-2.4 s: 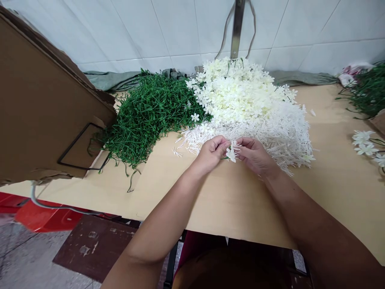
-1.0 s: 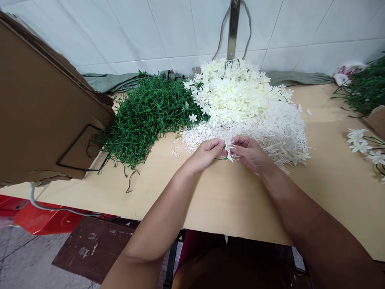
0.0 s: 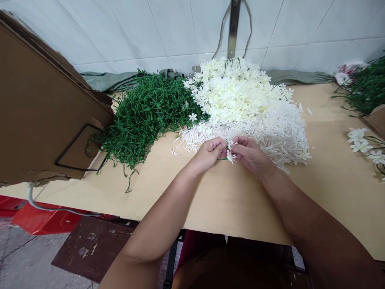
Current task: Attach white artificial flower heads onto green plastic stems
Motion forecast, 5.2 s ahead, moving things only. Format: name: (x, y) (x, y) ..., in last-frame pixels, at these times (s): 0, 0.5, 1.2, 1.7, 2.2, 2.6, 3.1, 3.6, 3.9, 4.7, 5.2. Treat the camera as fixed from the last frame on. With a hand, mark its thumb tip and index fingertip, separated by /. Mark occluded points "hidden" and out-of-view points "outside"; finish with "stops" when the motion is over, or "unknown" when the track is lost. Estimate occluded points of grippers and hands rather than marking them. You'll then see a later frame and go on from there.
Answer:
green stem with white flowers: (230, 153) (230, 153) (229, 155) (243, 143) hidden hidden hidden hidden hidden hidden hidden
white artificial flower head: (192, 117) (192, 117) (192, 117) (192, 117) (192, 117) (191, 118) (206, 113) (224, 151) (213, 156) (221, 149) (224, 148)
left hand: (235, 142)/(225, 153) (234, 142)/(224, 152) (234, 144)/(223, 153) (224, 133)/(224, 146) (224, 139)/(226, 146) (211, 140)/(211, 143) (211, 133)/(211, 133) (228, 146)/(226, 143) (223, 141)/(219, 141) (220, 152)/(216, 151) (225, 149)/(221, 148)
right hand: (229, 147)/(235, 147) (231, 146)/(233, 145) (225, 151)/(234, 150) (256, 135)/(263, 136) (278, 135)/(276, 135) (194, 123)/(189, 126) (203, 114)/(200, 116) (221, 150)/(226, 147) (226, 154)/(226, 154) (224, 152)/(223, 152) (231, 148)/(228, 149)

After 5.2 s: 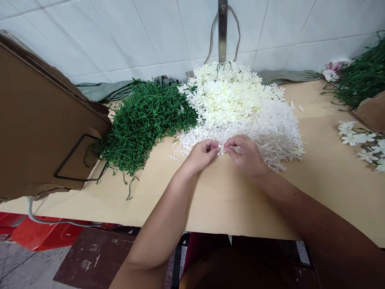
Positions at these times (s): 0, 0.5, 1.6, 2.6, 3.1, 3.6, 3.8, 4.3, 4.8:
white artificial flower head: (221, 149) (221, 148) (220, 146) (222, 147) (227, 146) (226, 145) (227, 146) (231, 144) (222, 151)
left hand: (222, 150)/(218, 150) (222, 148)/(217, 148) (221, 146)/(216, 148) (225, 146)/(220, 147) (228, 146)/(223, 144) (226, 147)/(223, 147) (226, 148)/(222, 147) (188, 128)/(189, 124) (188, 116)/(188, 116)
right hand: (227, 149)/(225, 150) (227, 147)/(224, 152) (226, 148)/(224, 151) (224, 149)/(224, 151) (228, 143)/(231, 144) (225, 145)/(229, 142) (222, 149)/(228, 145) (226, 147)/(232, 146) (223, 153)/(225, 153)

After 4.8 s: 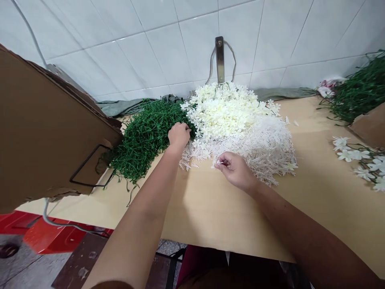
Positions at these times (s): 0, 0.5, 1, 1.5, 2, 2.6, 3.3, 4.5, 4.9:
white artificial flower head: (215, 164) (218, 161) (216, 164) (224, 156) (225, 156) (223, 159) (224, 160) (221, 163) (222, 164)
green plastic stem: hidden (182, 129) (206, 158) (218, 160) (216, 168) (214, 169) (215, 172) (215, 176) (218, 176)
left hand: (189, 130)/(189, 130) (187, 124)/(180, 125) (214, 153)/(213, 146) (217, 154)/(215, 156) (223, 159)/(221, 163) (222, 160)/(219, 167) (222, 160)/(216, 170) (223, 163)/(215, 170) (225, 163)/(216, 171)
right hand: (216, 165)/(218, 166) (217, 163)/(220, 163) (212, 168)/(218, 168) (223, 154)/(227, 155) (222, 156)/(227, 155) (221, 160)/(226, 159) (217, 162)/(225, 161) (216, 168)/(225, 164) (218, 167)/(226, 163)

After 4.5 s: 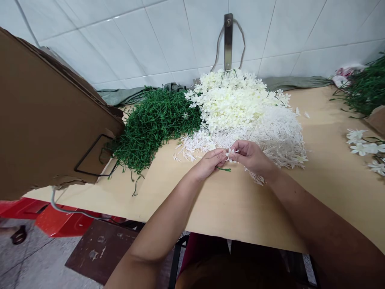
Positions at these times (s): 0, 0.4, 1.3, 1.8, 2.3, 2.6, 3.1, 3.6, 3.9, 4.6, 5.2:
white artificial flower head: (229, 154) (230, 155) (231, 151) (230, 152) (228, 153) (228, 152) (228, 151) (228, 150) (229, 151) (229, 158) (247, 140)
green plastic stem: (223, 167) (225, 167) (223, 165) (219, 166) (218, 166) (219, 167) (221, 164) (221, 165) (222, 166) (223, 171) (236, 143)
left hand: (231, 153)/(222, 161) (234, 153)/(222, 162) (230, 149)/(221, 162) (228, 152)/(217, 161) (227, 152)/(216, 160) (227, 149)/(217, 160) (227, 145)/(218, 158) (227, 146)/(217, 158) (229, 147)/(218, 159) (233, 151)/(227, 163) (228, 152)/(231, 149)
right hand: (224, 158)/(232, 155) (226, 158)/(233, 154) (231, 152)/(233, 149) (229, 155)/(232, 152) (227, 155)/(230, 154) (226, 154)/(230, 154) (227, 153)/(231, 154) (227, 153)/(231, 154) (226, 154)/(230, 154) (224, 159)/(232, 159) (242, 143)/(251, 140)

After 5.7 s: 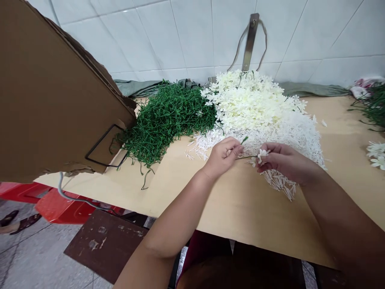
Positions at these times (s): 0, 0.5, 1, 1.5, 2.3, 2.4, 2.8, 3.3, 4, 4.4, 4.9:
white artificial flower head: (260, 157) (254, 165) (252, 175) stops
green plastic stem: (242, 153) (245, 175) (236, 168) stops
white artificial flower head: hidden hidden hidden (217, 133) (239, 139) (242, 140) (245, 146) (247, 145) (237, 145) (240, 147) (241, 147)
left hand: (246, 147)/(243, 154) (248, 169)/(251, 173) (225, 141)/(228, 141) (214, 135)/(216, 132) (238, 141)/(236, 139) (241, 142)/(239, 140) (245, 139)/(247, 141) (248, 142)/(245, 141) (240, 140)/(237, 143) (238, 149)/(244, 143) (238, 147)/(243, 140)
right hand: (259, 158)/(264, 158) (243, 149)/(240, 151) (237, 138)/(237, 138) (239, 144)/(240, 142) (251, 137)/(254, 143) (255, 134)/(257, 141) (253, 136)/(255, 143) (252, 140)/(253, 142) (263, 136)/(264, 135) (250, 145)/(249, 147) (250, 147)/(246, 149)

